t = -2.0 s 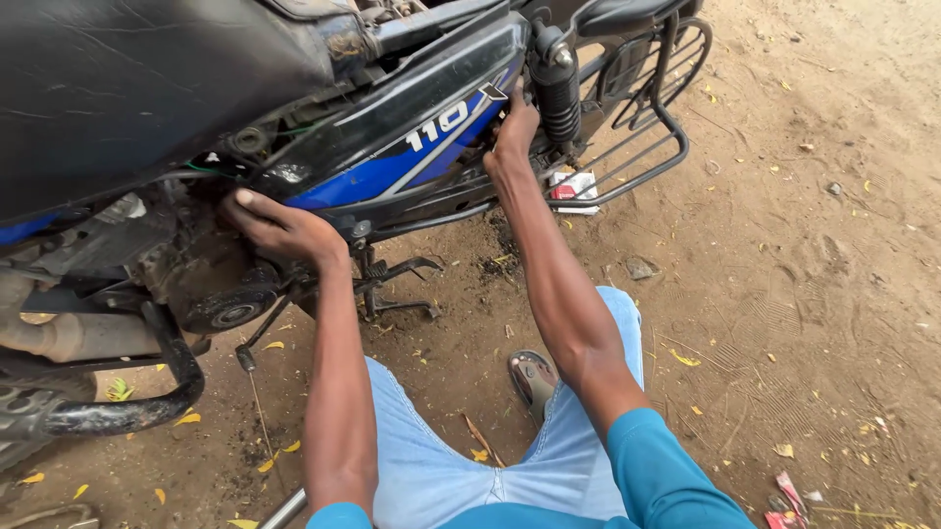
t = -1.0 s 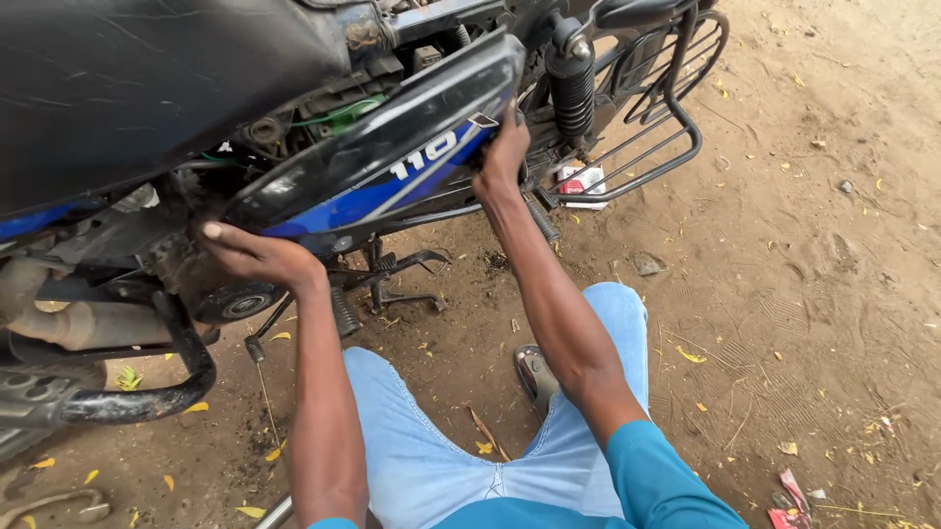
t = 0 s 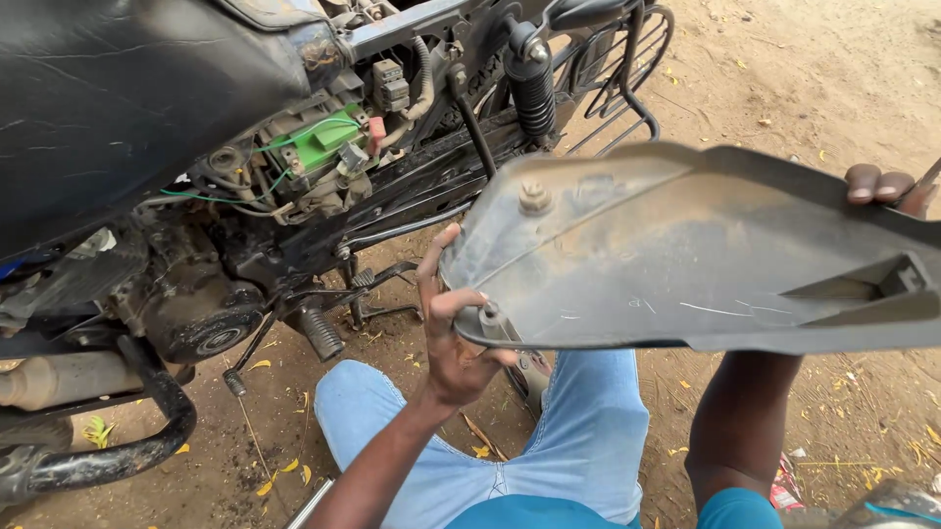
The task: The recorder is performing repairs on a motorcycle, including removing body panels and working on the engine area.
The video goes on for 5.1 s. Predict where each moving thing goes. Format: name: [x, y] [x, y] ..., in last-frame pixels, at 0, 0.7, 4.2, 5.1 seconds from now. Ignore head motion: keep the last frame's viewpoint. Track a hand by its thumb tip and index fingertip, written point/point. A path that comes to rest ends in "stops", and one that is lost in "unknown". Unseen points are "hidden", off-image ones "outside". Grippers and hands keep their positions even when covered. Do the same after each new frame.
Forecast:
black and blue motorcycle side panel: [676, 253] [636, 244] hidden hidden
bunch of keys: [929, 173] [888, 155] hidden [382, 260]
left hand: [514, 355]/[480, 285] [508, 301]/[471, 301] [346, 99]/[318, 84] [344, 255]/[371, 236]
right hand: [919, 232]/[894, 210] outside unknown

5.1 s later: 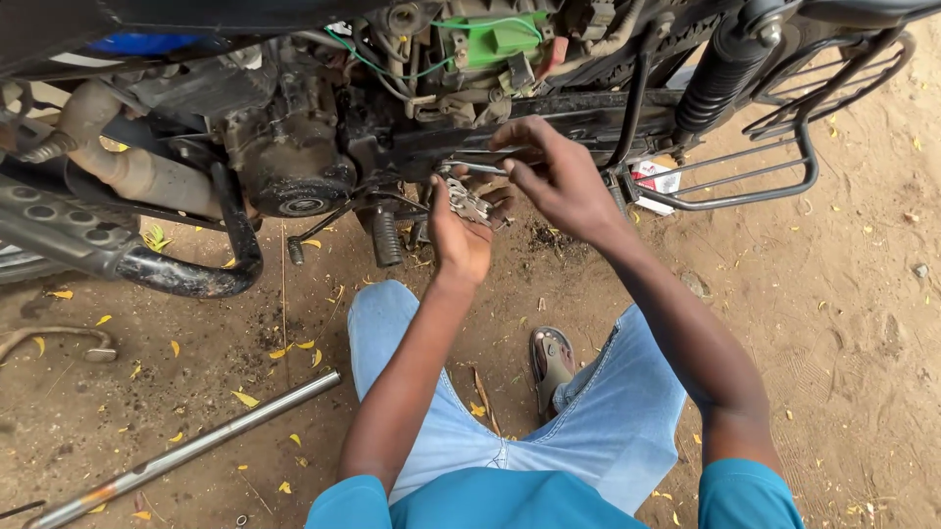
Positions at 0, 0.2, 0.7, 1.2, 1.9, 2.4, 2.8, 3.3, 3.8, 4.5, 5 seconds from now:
bunch of keys: [470, 197] [471, 194] [471, 205] [494, 212] [514, 221] [496, 208] [466, 197] [340, 135] [228, 129] [199, 131] [209, 123]
left hand: [433, 176]/[467, 169] [434, 167]/[465, 173] [438, 179]/[475, 182] [471, 183]/[485, 180] [503, 190]/[498, 191] [480, 179]/[468, 165] [430, 173]/[417, 162] [303, 188]/[267, 177] [39, 222]/outside [40, 215]/outside [66, 209]/outside
right hand: [507, 170]/[500, 145] [499, 180]/[494, 159] [473, 207]/[473, 179] [493, 206]/[485, 193] [523, 187]/[507, 188] [497, 229]/[496, 213] [473, 211]/[472, 194] [363, 142]/[356, 121] [255, 137]/[251, 118] [216, 143]/[221, 126] [226, 136]/[230, 111]

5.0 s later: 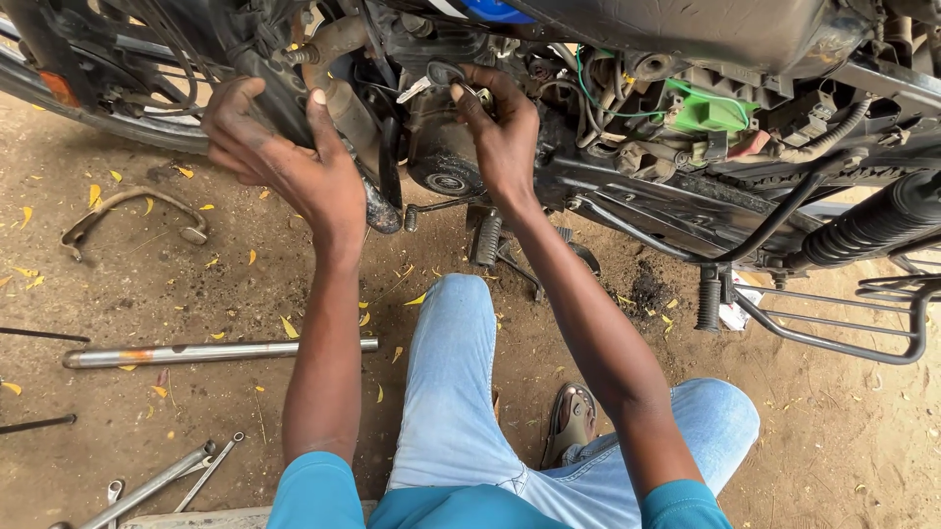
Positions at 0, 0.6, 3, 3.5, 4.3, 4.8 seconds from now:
bunch of keys: [444, 78] [420, 83] [783, 222] [839, 269] [666, 256] [574, 244]
right hand: [454, 93]/[462, 75] [434, 96]/[437, 92] [798, 240]/[793, 217] [890, 270]/[876, 261] [695, 224]/[674, 224] [586, 235]/[569, 222]

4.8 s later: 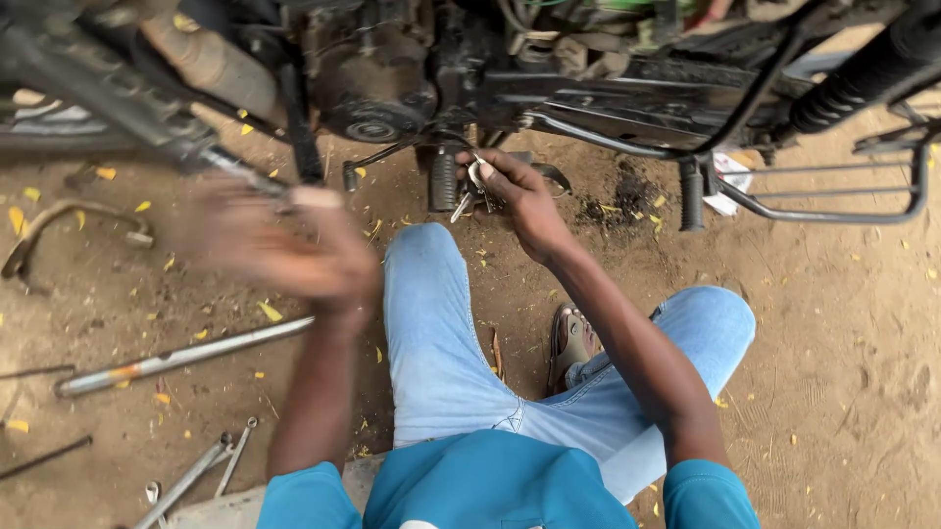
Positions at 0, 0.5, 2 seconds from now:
bunch of keys: [475, 184] [422, 236] outside
left hand: [299, 192]/[235, 193] [400, 241]/[405, 222] outside
right hand: [484, 172]/[464, 160] [415, 238]/[413, 217] [397, 210]/[387, 188]

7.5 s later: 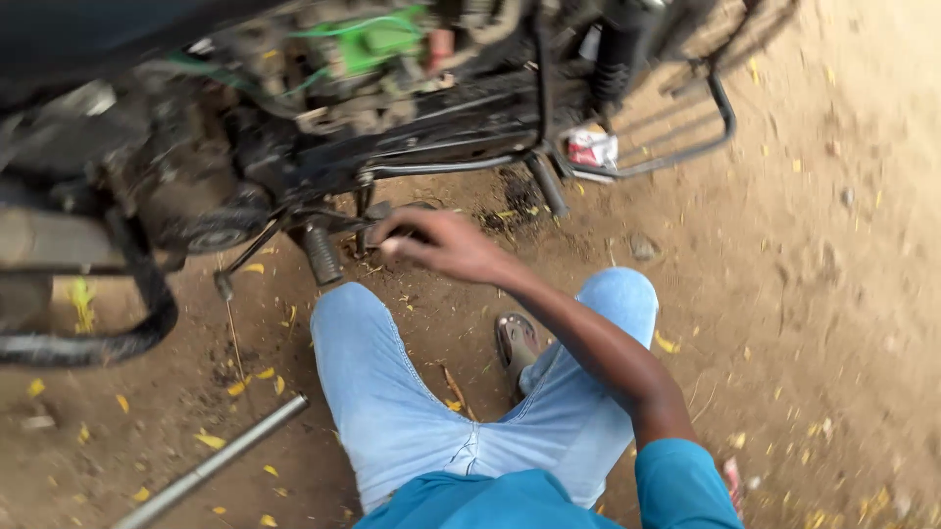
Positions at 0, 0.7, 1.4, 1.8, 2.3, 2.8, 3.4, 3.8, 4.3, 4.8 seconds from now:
right hand: [386, 254]/[377, 244] [464, 65]/[473, 35] [507, 57]/[520, 24] [502, 48]/[505, 8] [481, 54]/[498, 11] [428, 54]/[455, 17] [430, 52]/[462, 20] [418, 71]/[451, 37] [411, 117]/[411, 99] [395, 101]/[411, 54]

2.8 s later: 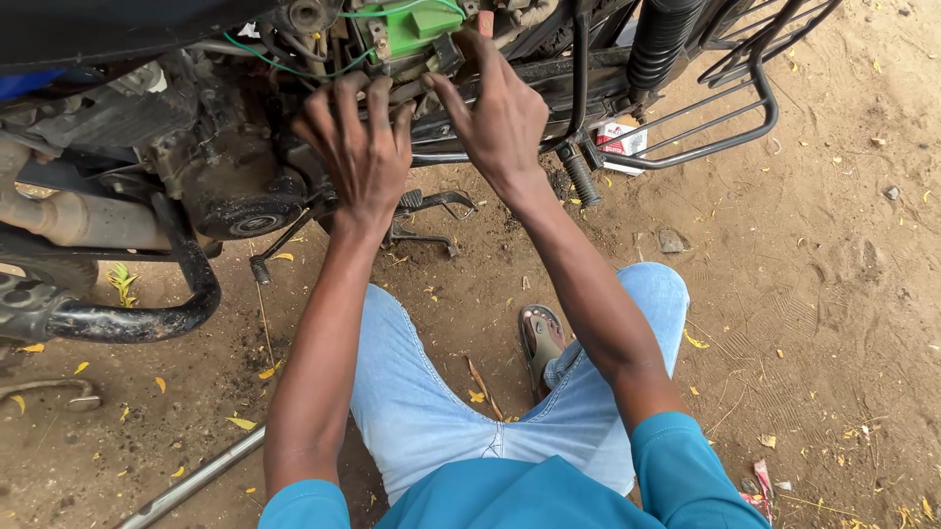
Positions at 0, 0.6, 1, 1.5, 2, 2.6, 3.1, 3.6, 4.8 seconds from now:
left hand: [406, 102]/[381, 85] [246, 223]/[216, 186] [210, 242]/[176, 201] [222, 254]/[188, 213] [237, 261]/[199, 218] [243, 265]/[206, 222] [246, 263]/[212, 217] [248, 264]/[213, 216] [254, 263]/[219, 214]
right hand: [439, 71]/[465, 33] [440, 67]/[471, 34] [429, 88]/[461, 53] [423, 134]/[423, 116] [406, 118]/[421, 71] [422, 108]/[417, 80] [411, 65]/[422, 72] [407, 67]/[418, 57] [370, 116]/[375, 92]

